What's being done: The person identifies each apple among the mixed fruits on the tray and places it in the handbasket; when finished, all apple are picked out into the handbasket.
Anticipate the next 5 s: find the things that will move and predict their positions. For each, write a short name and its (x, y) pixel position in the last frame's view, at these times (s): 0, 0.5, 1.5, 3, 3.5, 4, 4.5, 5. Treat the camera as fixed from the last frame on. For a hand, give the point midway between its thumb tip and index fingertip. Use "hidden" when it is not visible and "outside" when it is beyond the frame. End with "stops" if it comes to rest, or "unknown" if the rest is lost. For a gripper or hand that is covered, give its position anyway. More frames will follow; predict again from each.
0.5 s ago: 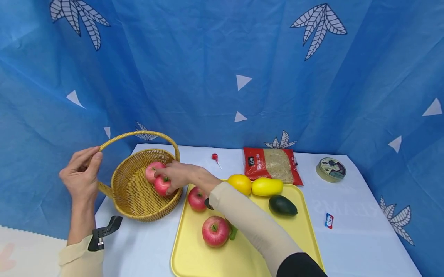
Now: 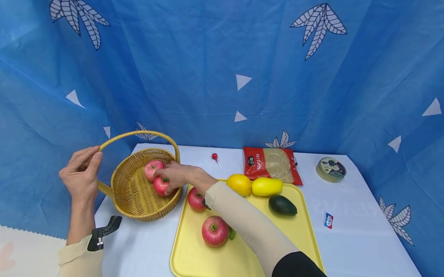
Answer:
right hand: (156, 189) (157, 186) (155, 184) (191, 204) (201, 209) (206, 216) (209, 224) (208, 235)

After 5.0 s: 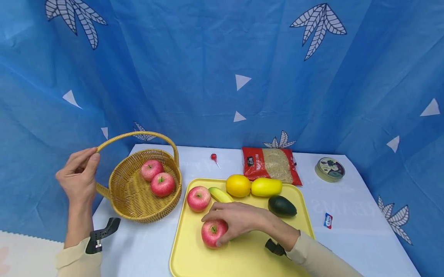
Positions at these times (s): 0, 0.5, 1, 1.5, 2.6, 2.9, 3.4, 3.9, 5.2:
red apple: (214, 233) (214, 233) (213, 234) (213, 234) (213, 234) (213, 234) (212, 233) (208, 231) (196, 223)
right hand: (208, 236) (208, 239) (208, 240) (208, 240) (208, 240) (208, 240) (205, 239) (201, 236) (188, 228)

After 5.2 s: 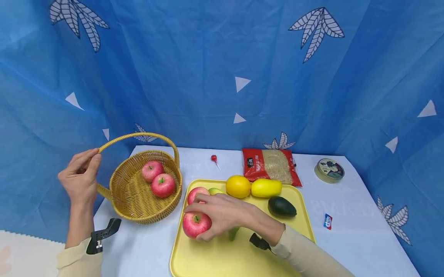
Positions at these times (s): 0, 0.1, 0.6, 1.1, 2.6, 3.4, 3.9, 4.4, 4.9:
red apple: (196, 224) (195, 223) (187, 217) (184, 211) (168, 199) (159, 195) (155, 197) (154, 199) (157, 196)
right hand: (189, 229) (187, 228) (179, 221) (176, 216) (161, 202) (152, 198) (147, 199) (147, 201) (151, 198)

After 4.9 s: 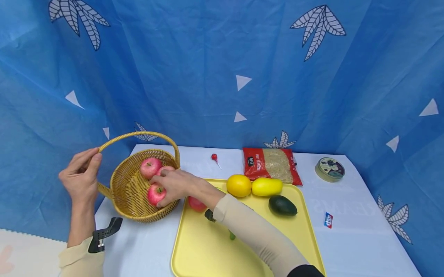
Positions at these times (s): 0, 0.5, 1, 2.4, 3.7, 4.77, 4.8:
red apple: (157, 195) (163, 188) stops
right hand: (151, 197) (157, 190) (156, 186) (158, 187) (159, 192) (188, 197) (188, 197)

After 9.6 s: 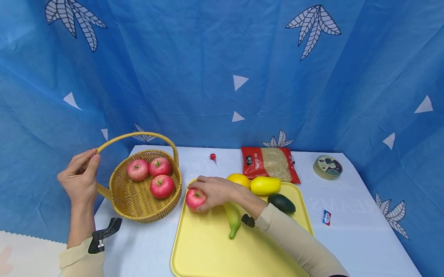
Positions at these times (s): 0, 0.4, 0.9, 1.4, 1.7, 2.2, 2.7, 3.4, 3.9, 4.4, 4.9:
red apple: (196, 199) (196, 198) (195, 198) (191, 198) (190, 198) (186, 198) (179, 198) (168, 200) (160, 198) (153, 198) (147, 200)
right hand: (190, 202) (190, 202) (188, 201) (184, 201) (182, 201) (179, 202) (172, 201) (159, 202) (152, 202) (146, 201) (140, 202)

